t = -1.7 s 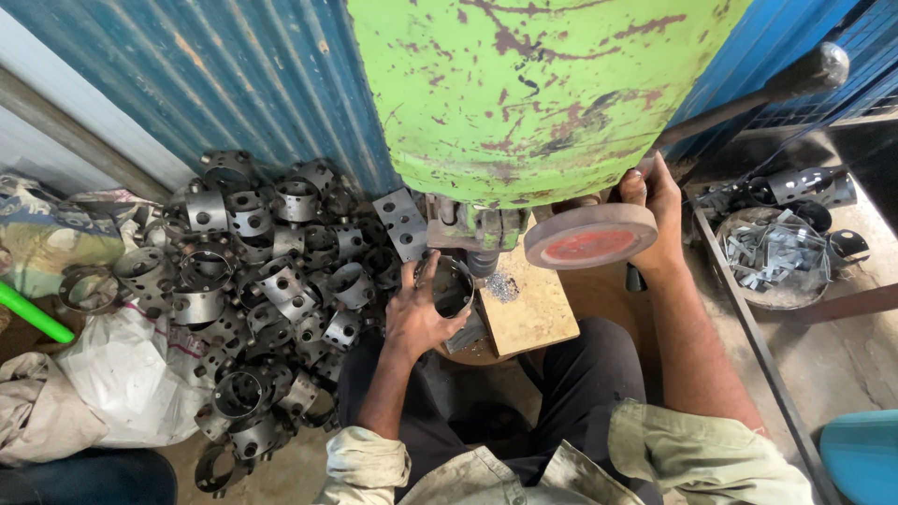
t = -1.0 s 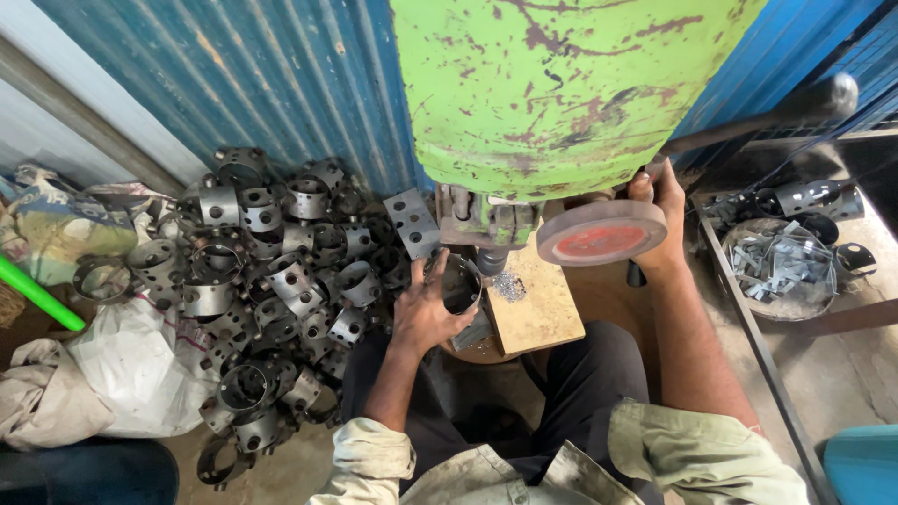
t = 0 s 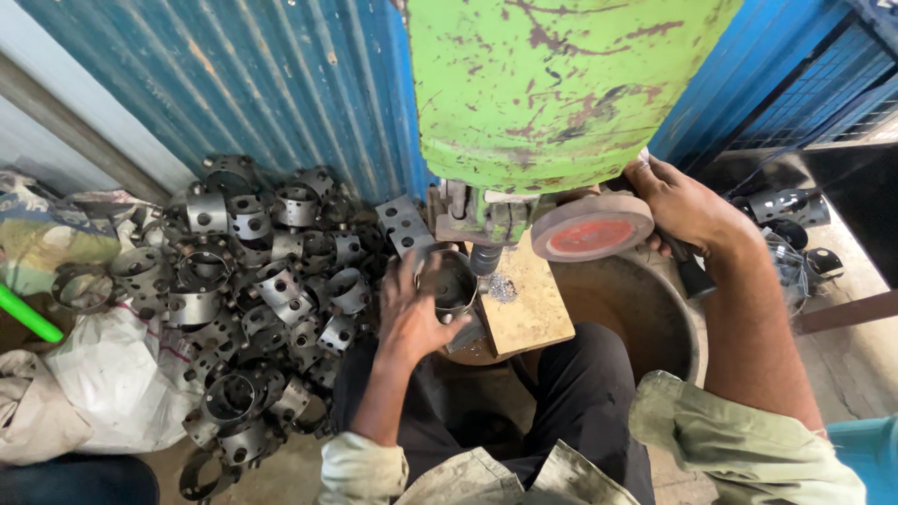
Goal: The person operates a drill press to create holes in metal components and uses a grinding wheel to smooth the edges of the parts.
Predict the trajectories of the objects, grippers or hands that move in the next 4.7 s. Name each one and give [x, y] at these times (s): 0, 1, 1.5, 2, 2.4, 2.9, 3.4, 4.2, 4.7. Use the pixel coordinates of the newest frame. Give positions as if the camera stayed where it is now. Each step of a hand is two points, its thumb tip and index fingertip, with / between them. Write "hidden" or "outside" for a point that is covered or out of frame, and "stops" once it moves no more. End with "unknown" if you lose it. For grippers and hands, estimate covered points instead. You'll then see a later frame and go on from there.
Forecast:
right hand: [630, 159]/[615, 174] [632, 163]/[616, 172] [615, 188]/[618, 159] [605, 186]/[616, 184] [623, 179]/[617, 179] [624, 172]/[618, 173] [622, 174]/[612, 166] [623, 170]/[608, 168] [626, 160]/[610, 170]

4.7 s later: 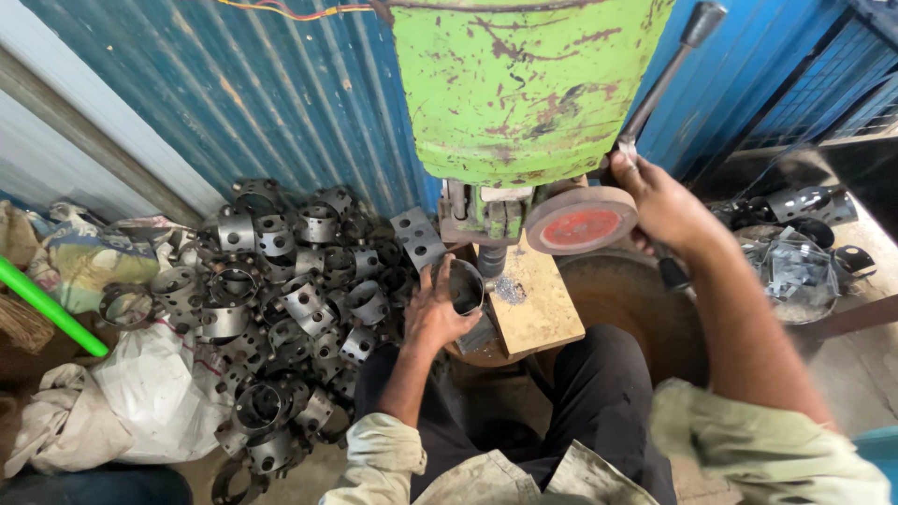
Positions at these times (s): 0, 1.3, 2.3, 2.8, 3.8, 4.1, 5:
drill press feed lever with black knobs: [626, 154] [633, 172] [639, 174] [639, 173] [636, 172] [635, 169] [625, 172]
right hand: [618, 160]/[607, 171] [624, 161]/[620, 160] [625, 237]/[622, 211] [624, 238]/[621, 228] [622, 236]/[615, 220] [621, 232]/[616, 208] [653, 214]/[649, 188]

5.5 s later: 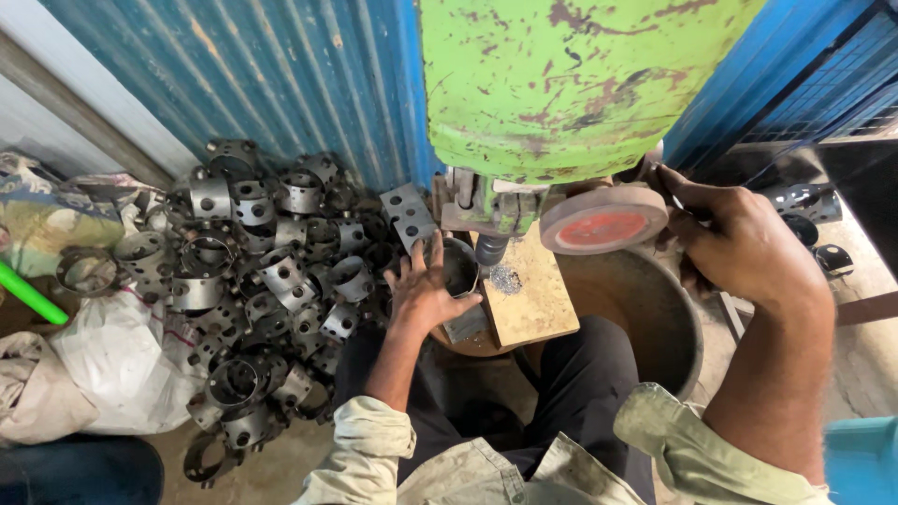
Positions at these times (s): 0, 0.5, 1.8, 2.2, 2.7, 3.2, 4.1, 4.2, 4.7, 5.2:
right hand: [673, 218]/[658, 169] [690, 224]/[665, 168] [685, 230]/[663, 171] [683, 225]/[662, 170] [646, 233]/[644, 215] [665, 230]/[663, 176] [674, 229]/[663, 176] [677, 229]/[666, 177] [645, 233]/[640, 223] [645, 234]/[640, 230]

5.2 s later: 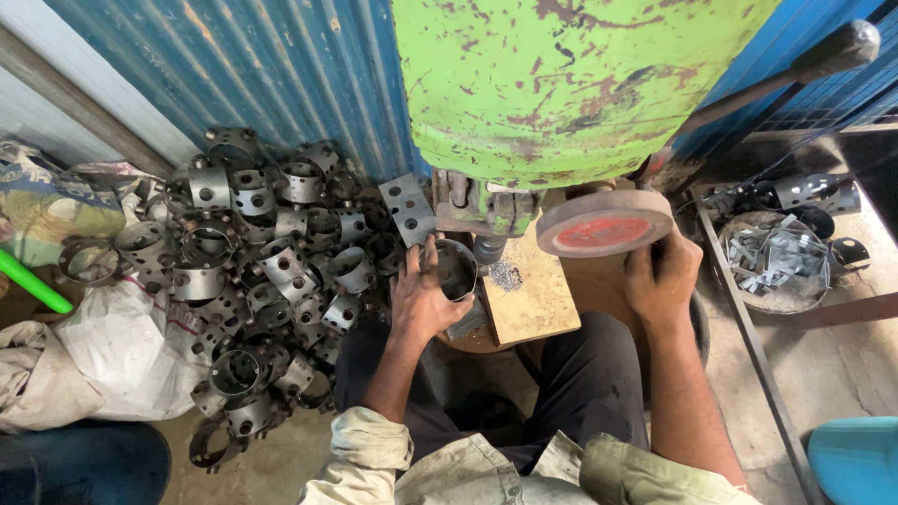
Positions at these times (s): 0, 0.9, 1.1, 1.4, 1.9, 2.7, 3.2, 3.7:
drill press feed lever with black knobs: [657, 160] [654, 161] [655, 161] [656, 161] [651, 160] [660, 165] [654, 161] [651, 137]
left hand: [469, 301]/[428, 234] [468, 300]/[426, 234] [468, 300]/[426, 234] [468, 299]/[426, 233] [466, 300]/[427, 232] [435, 223]/[394, 165] [533, 265]/[519, 241] [669, 247]/[623, 169]
right hand: [641, 233]/[636, 228] [638, 232]/[635, 230] [638, 233]/[636, 231] [636, 233]/[634, 233] [624, 233]/[623, 227] outside/[823, 27] outside/[811, 51] outside/[806, 44]

